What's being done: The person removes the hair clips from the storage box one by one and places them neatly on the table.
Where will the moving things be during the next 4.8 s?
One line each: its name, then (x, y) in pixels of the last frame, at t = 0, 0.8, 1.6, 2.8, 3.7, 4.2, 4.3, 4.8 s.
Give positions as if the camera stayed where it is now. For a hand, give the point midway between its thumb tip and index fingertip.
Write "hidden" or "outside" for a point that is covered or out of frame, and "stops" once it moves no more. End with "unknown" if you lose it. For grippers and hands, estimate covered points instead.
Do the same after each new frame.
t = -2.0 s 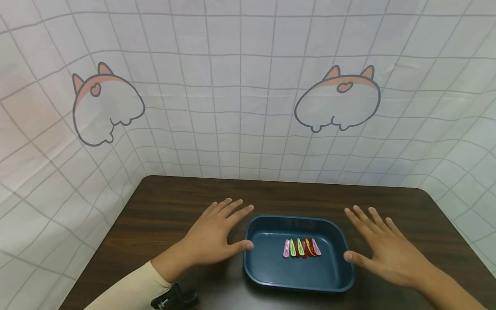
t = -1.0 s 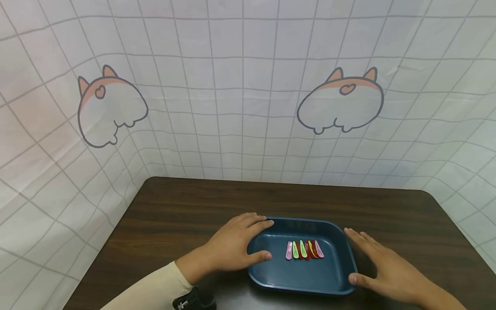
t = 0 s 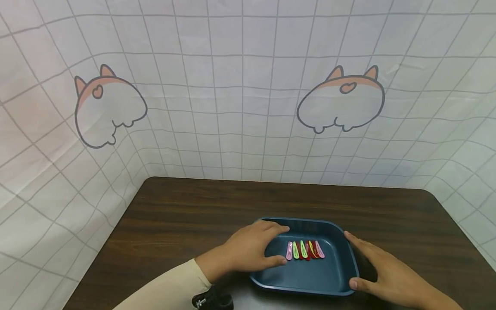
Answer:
left hand: (286, 240) (292, 246) (290, 248) (291, 251) (292, 251) (292, 246) (293, 244) (291, 239)

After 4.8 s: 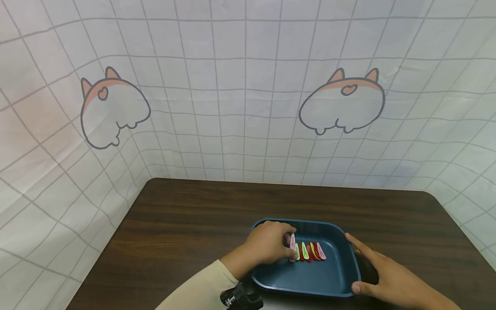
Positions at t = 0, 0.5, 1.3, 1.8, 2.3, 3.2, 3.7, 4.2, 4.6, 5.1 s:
light pink hair clip: (292, 242) (288, 238) (268, 230) (253, 230) (243, 230) (235, 242) (234, 246) (233, 248) stops
left hand: (294, 239) (290, 234) (270, 227) (255, 227) (247, 227) (238, 237) (237, 241) (236, 243) stops

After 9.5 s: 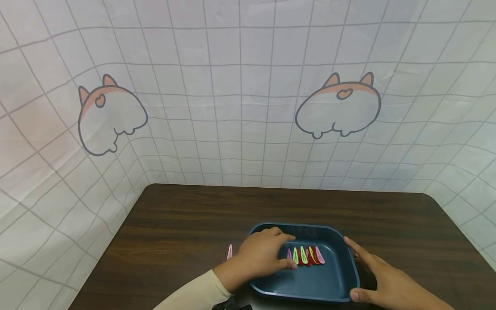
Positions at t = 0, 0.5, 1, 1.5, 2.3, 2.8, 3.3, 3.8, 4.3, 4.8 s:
bright pink hair clip: (289, 255) (289, 255) (289, 255) (290, 257) (289, 258) (290, 254) (294, 252) (289, 245) (279, 239) (261, 239)
left hand: (294, 249) (290, 252) (291, 253) (291, 254) (290, 256) (290, 250) (294, 248) (290, 241) (280, 235) (263, 235)

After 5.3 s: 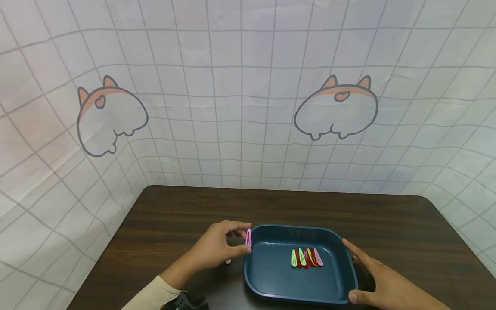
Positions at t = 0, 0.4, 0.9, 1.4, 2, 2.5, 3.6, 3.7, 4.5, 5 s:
bright pink hair clip: (249, 239) (242, 242) (231, 245) (226, 250) stops
left hand: (251, 235) (243, 237) (234, 241) (229, 244) (227, 248) (227, 250) (234, 240) (237, 239) (262, 240) (272, 244)

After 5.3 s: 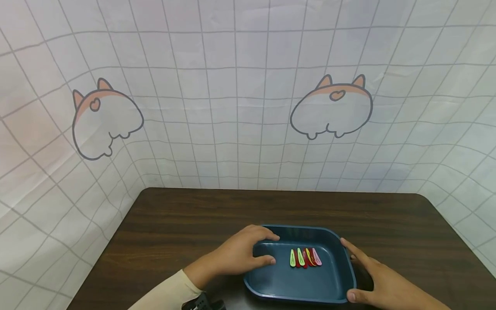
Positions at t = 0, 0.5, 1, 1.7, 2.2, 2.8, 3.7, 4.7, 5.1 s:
left hand: (276, 245) (283, 245) (289, 245) (293, 250) (292, 254) (292, 255) (293, 255) (292, 254) (293, 245)

